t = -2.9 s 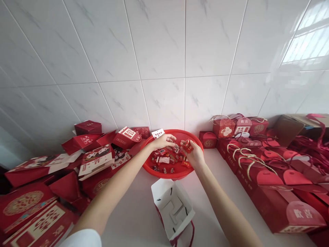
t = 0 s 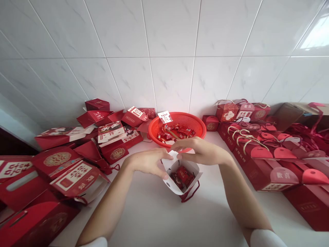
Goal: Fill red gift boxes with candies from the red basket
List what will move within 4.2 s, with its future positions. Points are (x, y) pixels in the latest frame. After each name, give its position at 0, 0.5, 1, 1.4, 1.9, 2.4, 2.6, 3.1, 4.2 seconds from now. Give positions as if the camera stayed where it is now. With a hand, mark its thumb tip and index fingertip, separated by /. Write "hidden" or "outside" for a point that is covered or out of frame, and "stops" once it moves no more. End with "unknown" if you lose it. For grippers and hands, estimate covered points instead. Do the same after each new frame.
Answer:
red gift box with gold round emblem and cord handle: (182, 178) (183, 175) (188, 177) (188, 176) (187, 170) (187, 167) (189, 166) (193, 165) hidden
left hand: (167, 179)/(174, 160) (171, 178)/(177, 160) (193, 182)/(193, 166) (191, 177)/(189, 162) (189, 173)/(187, 163) (194, 161)/(192, 150) (199, 149)/(198, 141) (200, 167)/(196, 147) (183, 161)/(182, 159)
right hand: (178, 156)/(169, 155) (198, 177)/(191, 160) (195, 164)/(195, 152) (198, 168)/(190, 169) (203, 162)/(204, 176) (198, 157)/(201, 160) (191, 154)/(197, 158) (194, 155)/(200, 157) unknown

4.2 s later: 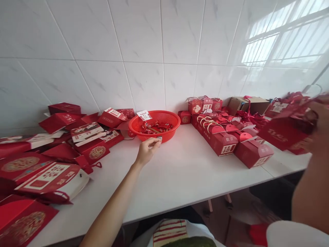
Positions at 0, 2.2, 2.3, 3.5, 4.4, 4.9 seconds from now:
red gift box with cream label and arched flaps: hidden (125, 101) (132, 107) (159, 162) (162, 161) (158, 157)
left hand: (161, 142)/(161, 143) (113, 87)/(115, 92) (123, 89)/(124, 95) (149, 152)/(157, 144) (147, 165)/(156, 142) (140, 148)/(148, 142)

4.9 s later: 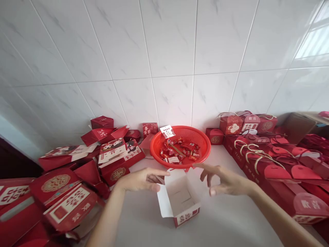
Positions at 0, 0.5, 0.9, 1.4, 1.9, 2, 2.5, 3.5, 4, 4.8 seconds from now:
left hand: (161, 190)/(170, 174) (171, 142)/(174, 140) (177, 152)/(181, 143) (175, 149)/(180, 143) (177, 153)/(182, 148) (177, 153)/(181, 150) (188, 152)/(193, 145) (184, 155)/(189, 148) (179, 151)/(186, 149) (185, 156)/(187, 152)
right hand: (206, 194)/(192, 167) (190, 142)/(190, 145) (190, 144)/(189, 145) (190, 142)/(190, 144) (190, 142)/(190, 144) (190, 142)/(190, 144) (207, 147)/(206, 147) (216, 167)/(212, 164) (210, 157)/(205, 155) (195, 134)/(193, 134)

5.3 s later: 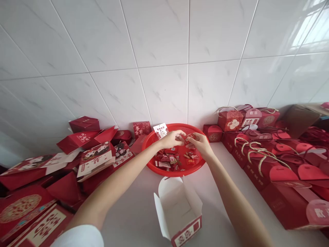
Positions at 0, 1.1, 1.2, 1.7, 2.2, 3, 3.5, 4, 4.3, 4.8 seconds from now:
bunch of candies and red snack packets: (186, 139) (182, 137) (185, 137) (186, 139) (185, 139) (190, 139) (196, 139) stops
small white and red candy packet: (164, 165) (164, 165) (164, 165) (164, 165) (164, 165) (164, 165) (168, 163) (177, 148) (179, 144) (179, 151)
left hand: (182, 144)/(186, 139) (182, 144)/(181, 142) (183, 143)/(183, 141) (163, 154)/(168, 153) (166, 154)/(174, 150) (157, 159)/(165, 154) (162, 170)/(165, 164) (174, 156)/(180, 152) (177, 150)/(181, 146) (172, 173)/(176, 164)
right hand: (185, 137)/(188, 139) (184, 138)/(185, 139) (184, 138)/(186, 139) (186, 138)/(188, 139) (184, 139)/(186, 138) (185, 140)/(189, 139) (191, 131)/(194, 135) (193, 130)/(196, 135) (193, 131)/(194, 134) (191, 132)/(193, 135)

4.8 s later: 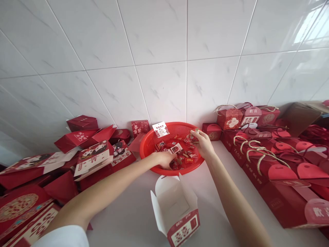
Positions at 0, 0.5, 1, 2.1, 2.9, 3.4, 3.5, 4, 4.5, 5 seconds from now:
bunch of candies and red snack packets: (193, 137) (192, 137) (189, 136) (192, 137) (193, 137) (193, 137) (192, 137) (190, 137) (187, 134) (194, 133)
left hand: (170, 171)/(175, 163) (175, 150)/(178, 143) (182, 140)/(183, 126) (163, 155)/(166, 152) (168, 153)/(163, 152) unknown
right hand: (189, 130)/(191, 133) (189, 130)/(190, 134) (188, 131)/(188, 132) (191, 129)/(193, 131) (193, 129)/(194, 130) (193, 128)/(194, 130) (192, 129)/(193, 131) (184, 135)/(187, 135) (186, 130)/(188, 134) (194, 127)/(197, 131)

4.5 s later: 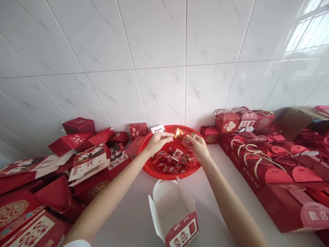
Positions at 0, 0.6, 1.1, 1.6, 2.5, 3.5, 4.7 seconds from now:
bunch of candies and red snack packets: (185, 138) (192, 136) (192, 137) (192, 136) (194, 137) (189, 159) (207, 140)
left hand: (173, 139)/(175, 137) (182, 149)/(185, 145) (169, 165)/(176, 166) (185, 164)/(190, 164) (176, 151)/(182, 150) (170, 193)/(172, 170) (164, 154)/(173, 154)
right hand: (185, 134)/(187, 138) (193, 131)/(195, 134) (193, 131)/(196, 135) (192, 131)/(195, 135) (194, 131)/(196, 134) (187, 155)/(192, 156) (208, 136)/(209, 137)

